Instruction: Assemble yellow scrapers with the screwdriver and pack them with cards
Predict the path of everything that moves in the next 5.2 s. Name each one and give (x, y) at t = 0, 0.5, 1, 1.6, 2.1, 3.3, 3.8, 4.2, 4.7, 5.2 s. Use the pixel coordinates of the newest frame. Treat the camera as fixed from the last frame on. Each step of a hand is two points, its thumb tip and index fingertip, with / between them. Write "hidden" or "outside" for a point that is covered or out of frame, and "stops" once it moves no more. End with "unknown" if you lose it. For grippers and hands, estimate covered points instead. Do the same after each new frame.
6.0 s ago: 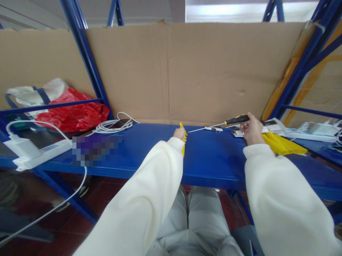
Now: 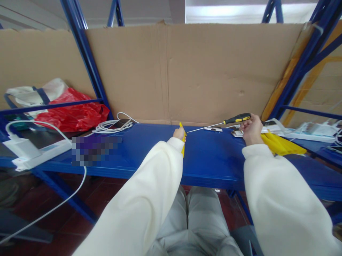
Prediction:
black and yellow screwdriver: (224, 122) (223, 125) (223, 122) (223, 124) (222, 122) (222, 125) (223, 126) (226, 128) (213, 129) (197, 136)
right hand: (249, 109)/(251, 120) (246, 114)/(250, 119) (247, 111)/(249, 118) (245, 111)/(250, 119) (246, 114)/(248, 118) (245, 114)/(249, 120) (245, 117)/(249, 121) (248, 119)/(254, 122) (233, 121)/(239, 122) (216, 133)/(217, 136)

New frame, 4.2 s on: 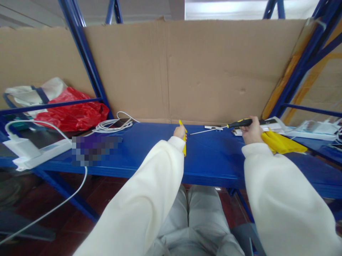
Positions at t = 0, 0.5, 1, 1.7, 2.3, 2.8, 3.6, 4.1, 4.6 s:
yellow plastic scraper: (185, 137) (185, 138) (185, 137) (187, 136) (189, 135) (191, 136) (191, 135) (192, 135) (195, 134)
black and yellow screwdriver: (226, 127) (214, 128) (198, 135) (193, 136) stops
left hand: (181, 122)/(187, 129) (181, 123)/(186, 129) (181, 123)/(187, 129) (188, 131)/(189, 128) (191, 133)/(192, 127) (193, 133)/(193, 127) (194, 133)/(195, 127) (195, 134)/(195, 128) (197, 133)/(198, 128)
right hand: (249, 118)/(254, 120) (233, 119)/(239, 120) (217, 132)/(218, 134) (211, 134)/(213, 136) (219, 135)/(215, 131) unknown

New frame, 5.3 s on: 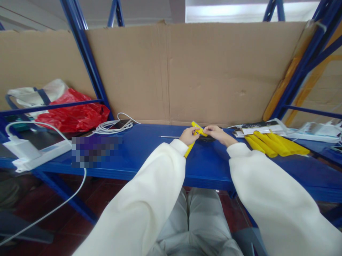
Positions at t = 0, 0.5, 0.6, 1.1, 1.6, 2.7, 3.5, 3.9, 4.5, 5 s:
left hand: (198, 135)/(199, 129) (198, 134)/(198, 128) (198, 133)/(198, 126) (197, 139)/(201, 127) (193, 139)/(201, 126) (197, 139)/(196, 123) (202, 137)/(201, 123) (204, 139)/(203, 125) stops
right hand: (202, 131)/(203, 133) (201, 130)/(203, 130) (201, 130)/(203, 131) (202, 126)/(205, 129) (201, 124)/(205, 129) (219, 135)/(218, 131) (223, 136)/(220, 138) (219, 135)/(218, 136) (206, 120)/(211, 124) (205, 120)/(208, 125)

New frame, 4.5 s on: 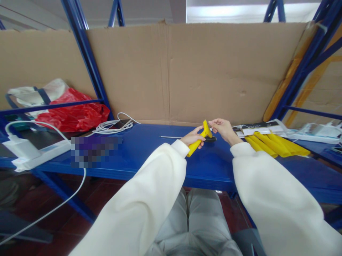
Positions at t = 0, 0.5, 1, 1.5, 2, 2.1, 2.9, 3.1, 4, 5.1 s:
yellow plastic scraper: (200, 137) (200, 137) (200, 138) (200, 137) (199, 137) (199, 137) (199, 138) (199, 138) (200, 137) (188, 136)
black and yellow screwdriver: (193, 138) (193, 138) (193, 138) (193, 138) (193, 138) (193, 138) (193, 138) (193, 138) (193, 138) (200, 132)
left hand: (205, 140)/(206, 126) (206, 140)/(205, 126) (205, 139)/(205, 126) (204, 139)/(205, 126) (204, 139)/(204, 126) (204, 139)/(204, 126) (206, 142)/(203, 127) (206, 142)/(204, 127) (205, 139)/(204, 125) (191, 131)/(183, 124)
right hand: (206, 121)/(211, 124) (205, 120)/(208, 125) (203, 122)/(207, 124) (202, 125)/(206, 126) (201, 126)/(205, 126) (201, 126)/(205, 126) (202, 126)/(205, 127) (201, 126)/(205, 127) (202, 124)/(206, 124) (212, 131)/(215, 132)

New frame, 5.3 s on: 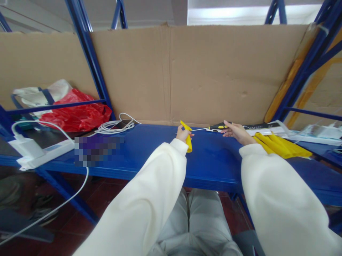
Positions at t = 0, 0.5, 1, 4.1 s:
black and yellow screwdriver: (207, 128) (227, 125) (234, 124) (234, 126)
left hand: (193, 131)/(184, 124) (191, 135)/(187, 127) (192, 137)/(189, 128) (196, 138)/(192, 128)
right hand: (220, 120)/(224, 126) (248, 113)/(247, 117) (261, 115)/(260, 118) (256, 120)/(257, 123)

